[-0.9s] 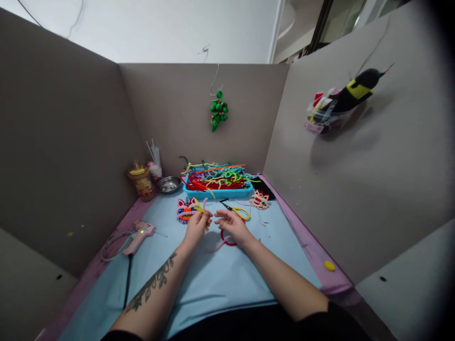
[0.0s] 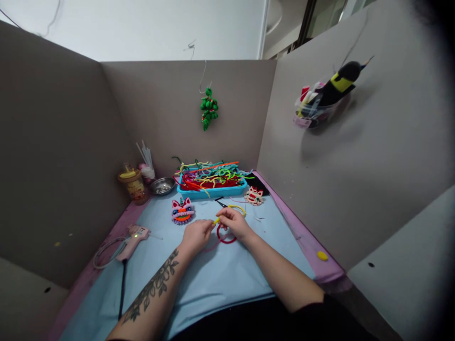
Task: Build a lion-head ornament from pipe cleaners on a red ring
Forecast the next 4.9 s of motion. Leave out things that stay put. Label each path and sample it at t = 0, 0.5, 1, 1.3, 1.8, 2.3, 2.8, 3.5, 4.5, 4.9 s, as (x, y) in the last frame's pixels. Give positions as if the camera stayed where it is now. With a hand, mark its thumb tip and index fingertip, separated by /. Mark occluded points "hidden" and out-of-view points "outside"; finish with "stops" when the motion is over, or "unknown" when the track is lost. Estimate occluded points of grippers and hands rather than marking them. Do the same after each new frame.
right hand: (219, 218)/(217, 214) (224, 210)/(225, 211) (225, 212)/(225, 205) (220, 216)/(223, 209) (222, 214)/(222, 213) (223, 210)/(223, 212) (216, 222)/(215, 219) (216, 224)/(214, 223) (217, 225)/(221, 229) (228, 206)/(220, 212)

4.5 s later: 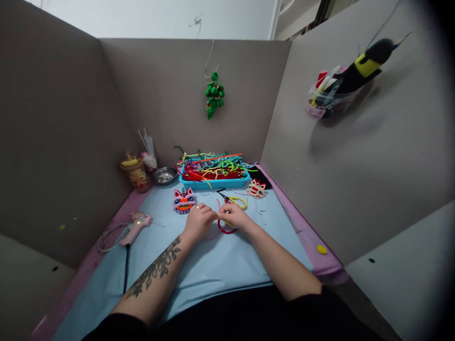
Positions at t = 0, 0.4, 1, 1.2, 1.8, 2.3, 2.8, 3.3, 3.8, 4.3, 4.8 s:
bunch of yellow and pink pipe cleaners: (218, 216) (218, 207) (220, 211) (220, 213) (218, 204) (219, 206) (216, 210) (214, 217) (214, 211) (209, 203) (219, 204)
left hand: (216, 218)/(218, 219) (213, 210)/(214, 213) (217, 215)/(216, 221) (217, 216)/(215, 221) (207, 205)/(198, 193) (209, 210)/(204, 202) (211, 209)/(210, 207) (212, 213)/(210, 216) (213, 210)/(207, 210) (207, 204)/(200, 203) (205, 205)/(203, 198)
right hand: (218, 215)/(222, 219) (230, 197)/(221, 203) (219, 213)/(218, 214) (217, 215)/(217, 218) (221, 206)/(221, 209) (222, 205)/(222, 208) (219, 211)/(220, 214) (215, 218)/(218, 223) (216, 210)/(217, 214) (217, 208)/(217, 204) (221, 206)/(223, 209)

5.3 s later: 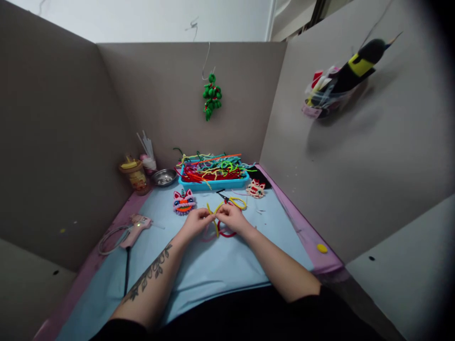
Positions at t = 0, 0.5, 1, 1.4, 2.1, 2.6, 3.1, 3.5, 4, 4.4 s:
left hand: (216, 216)/(213, 221) (217, 213)/(214, 218) (219, 213)/(216, 218) (219, 212)/(215, 219) (218, 212)/(215, 219) (215, 210)/(212, 220) (215, 211)/(212, 213) (214, 211)/(210, 213) (217, 213)/(216, 210) (219, 215)/(215, 215)

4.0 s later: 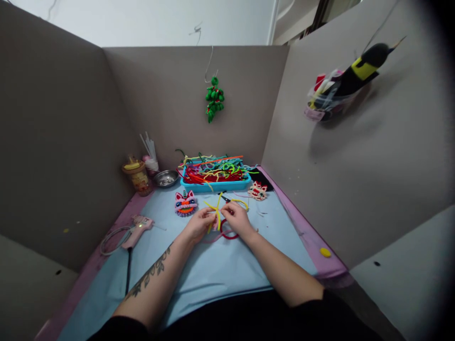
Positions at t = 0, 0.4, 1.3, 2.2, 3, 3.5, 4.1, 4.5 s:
bunch of yellow and pink pipe cleaners: (218, 210) (219, 214) (217, 217) (222, 218) (226, 208) (225, 202) (214, 209) (211, 209)
left hand: (218, 215)/(217, 212) (221, 217)/(217, 217) (218, 220)/(214, 217) (211, 215)/(212, 212) (218, 216)/(215, 223) (213, 210)/(212, 206) (216, 210)/(215, 211) (211, 207)/(211, 211)
right hand: (223, 211)/(221, 213) (220, 212)/(223, 216) (218, 215)/(220, 218) (222, 221)/(225, 222) (225, 208)/(229, 212) (224, 205)/(226, 207) (215, 215)/(218, 212) (215, 219)/(219, 221)

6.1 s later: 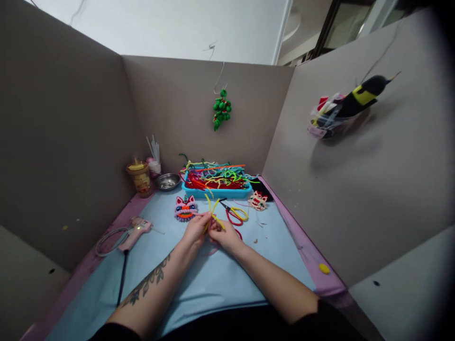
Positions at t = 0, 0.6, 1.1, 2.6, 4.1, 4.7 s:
bunch of yellow and pink pipe cleaners: (212, 214) (211, 215) (215, 218) (216, 220) (218, 235) (219, 217)
left hand: (213, 212)/(214, 218) (211, 212)/(211, 217) (214, 219)/(214, 223) (210, 217)/(212, 215) (212, 221)/(208, 214) (215, 221)/(215, 211)
right hand: (209, 233)/(211, 232) (214, 225)/(218, 229) (223, 215)/(225, 218) (219, 222)/(215, 223) (220, 235)/(221, 234) (221, 217)/(221, 219)

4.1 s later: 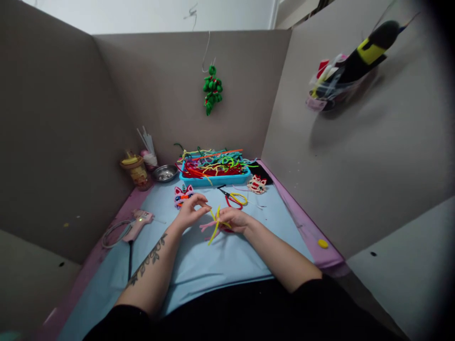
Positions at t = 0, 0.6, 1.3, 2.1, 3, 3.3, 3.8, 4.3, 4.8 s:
bunch of yellow and pink pipe cleaners: (217, 221) (217, 205) (217, 207) (217, 208) (213, 203) (215, 214) stops
left hand: (209, 209)/(206, 202) (213, 208)/(213, 199) (215, 209)/(209, 197) (215, 210)/(214, 212) (208, 208)/(204, 214) (212, 216)/(209, 220) (212, 215)/(212, 217) stops
right hand: (218, 221)/(220, 220) (219, 204)/(219, 206) (216, 207)/(220, 209) (217, 207)/(219, 205) (228, 193)/(228, 189) (216, 211)/(217, 210) (218, 204)/(220, 207) (217, 206)/(220, 207) (215, 211)/(217, 211)

